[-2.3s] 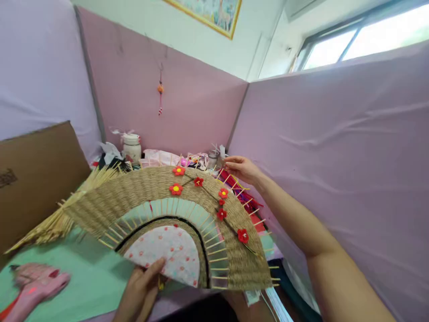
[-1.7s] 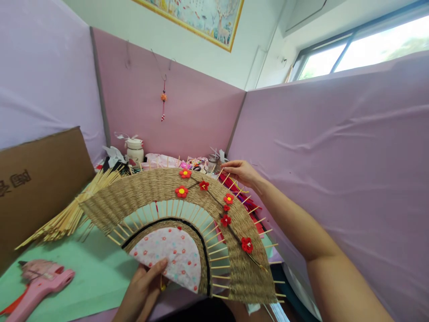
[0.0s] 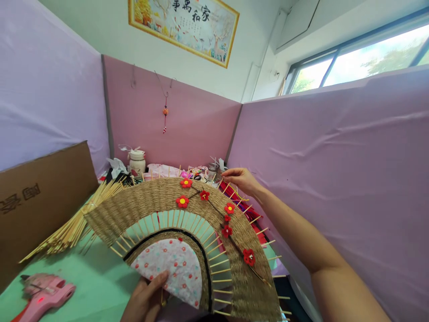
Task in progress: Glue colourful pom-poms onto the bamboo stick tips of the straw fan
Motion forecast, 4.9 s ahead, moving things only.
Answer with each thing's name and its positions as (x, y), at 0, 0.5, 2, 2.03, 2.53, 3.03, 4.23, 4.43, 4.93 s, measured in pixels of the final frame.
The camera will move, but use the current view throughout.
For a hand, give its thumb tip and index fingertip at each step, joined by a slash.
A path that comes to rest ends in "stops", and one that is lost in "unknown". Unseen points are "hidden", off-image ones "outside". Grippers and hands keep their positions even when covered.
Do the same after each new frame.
straw fan with red flowers: (176, 231) (177, 230) (177, 230) (177, 230) (170, 237) (161, 231) (187, 145) (187, 142) (184, 151)
left hand: (171, 268)/(166, 253) (172, 270)/(170, 256) (169, 267)/(168, 255) (169, 267)/(168, 255) (165, 273)/(155, 259) (156, 265)/(146, 253) (165, 177)/(160, 177) (159, 170)/(154, 170) (167, 176)/(162, 175)
right hand: (223, 179)/(223, 176) (223, 179)/(223, 175) (223, 178)/(223, 175) (223, 178)/(223, 175) (226, 173)/(227, 173) (217, 171)/(217, 171) (202, 173)/(206, 169) (201, 169)/(204, 165) (198, 176)/(201, 173)

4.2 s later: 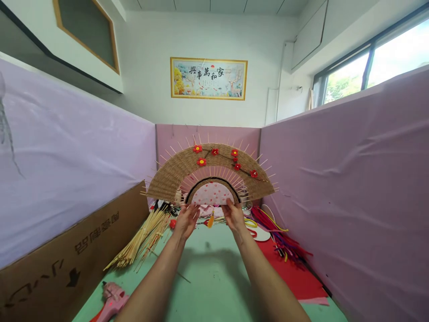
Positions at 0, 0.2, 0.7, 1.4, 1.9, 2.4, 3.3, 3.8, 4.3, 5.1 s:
straw fan with red flowers: (211, 174) (211, 171) (209, 179) (210, 185) (215, 180) (216, 181) (221, 172) (216, 151) (212, 147) (204, 149)
left hand: (195, 203)/(191, 204) (190, 198)/(187, 198) (197, 203)/(194, 202) (198, 208)/(194, 206) (202, 205)/(198, 201) (205, 206)/(202, 203) (205, 193)/(203, 193) (198, 164)/(200, 164) (194, 159)/(196, 160) (200, 162)/(198, 162)
right hand: (227, 198)/(231, 194) (225, 194)/(229, 190) (224, 202)/(227, 198) (227, 211)/(230, 209) (223, 214)/(223, 211) (227, 208)/(230, 204) (233, 192)/(236, 191) (224, 165)/(226, 165) (219, 161)/(222, 162) (212, 162)/(215, 162)

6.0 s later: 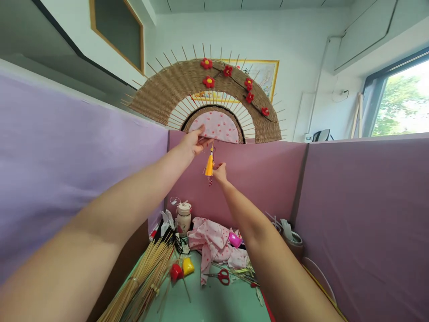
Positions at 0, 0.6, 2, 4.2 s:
straw fan with red flowers: (210, 103) (199, 104) (233, 155) (221, 143)
orange beaded pendant charm: (212, 170) (224, 156) (221, 277) hidden
left hand: (204, 125)/(203, 124) (194, 126)/(193, 126) (224, 171)/(222, 171) unknown
right hand: (207, 168)/(217, 163) (221, 156)/(222, 153) (219, 293)/(212, 276) (227, 163)/(231, 162)

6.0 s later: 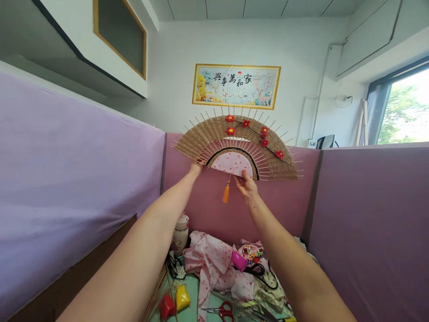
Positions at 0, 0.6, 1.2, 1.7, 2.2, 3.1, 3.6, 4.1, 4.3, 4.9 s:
straw fan with red flowers: (235, 147) (228, 149) (230, 151) (229, 148) (232, 145) (228, 144) (241, 126) (280, 132) (279, 137) (247, 184)
left hand: (207, 159)/(204, 153) (205, 160)/(203, 152) (203, 166)/(205, 167) (225, 168)/(221, 168) (225, 166)/(223, 166) (220, 169)/(216, 167) (204, 156)/(198, 153) (199, 143)/(199, 144) (198, 145)/(198, 147) (226, 240)/(220, 226)
right hand: (241, 169)/(245, 168) (234, 169)/(237, 168) (234, 172)/(237, 172) (233, 171)/(236, 171) (262, 181)/(265, 179) (237, 165)/(240, 165) (252, 155)/(255, 154) (291, 166)/(295, 163) (290, 173)/(295, 170) (272, 229)/(275, 227)

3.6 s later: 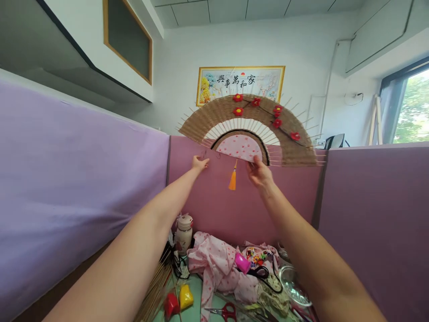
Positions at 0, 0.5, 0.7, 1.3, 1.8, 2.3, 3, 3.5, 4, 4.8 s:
straw fan with red flowers: (243, 128) (281, 133) (281, 138) (248, 185) (271, 279) (259, 316) outside (273, 321) outside outside
left hand: (207, 158)/(201, 155) (202, 145)/(202, 146) (200, 148)/(201, 149) (227, 240)/(221, 226) outside outside outside outside unknown
right hand: (254, 156)/(256, 155) (293, 167)/(297, 164) (292, 174)/(297, 171) (273, 231)/(276, 229) outside outside outside outside outside outside

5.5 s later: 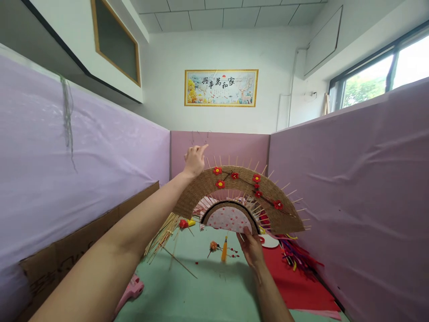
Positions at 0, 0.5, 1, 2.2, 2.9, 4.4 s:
straw fan with red flowers: (231, 198) (243, 167) (249, 170) (236, 195) (234, 198) (212, 207)
left hand: (203, 155)/(210, 145) (211, 126)/(217, 115) (180, 150)/(178, 147) (206, 234)/(200, 231) (214, 246)/(209, 235) (214, 232)/(212, 234)
right hand: (246, 226)/(249, 221) (254, 194)/(258, 193) (260, 198)/(263, 196) (247, 221)/(249, 219) (249, 224)/(249, 222) (226, 236)/(228, 228)

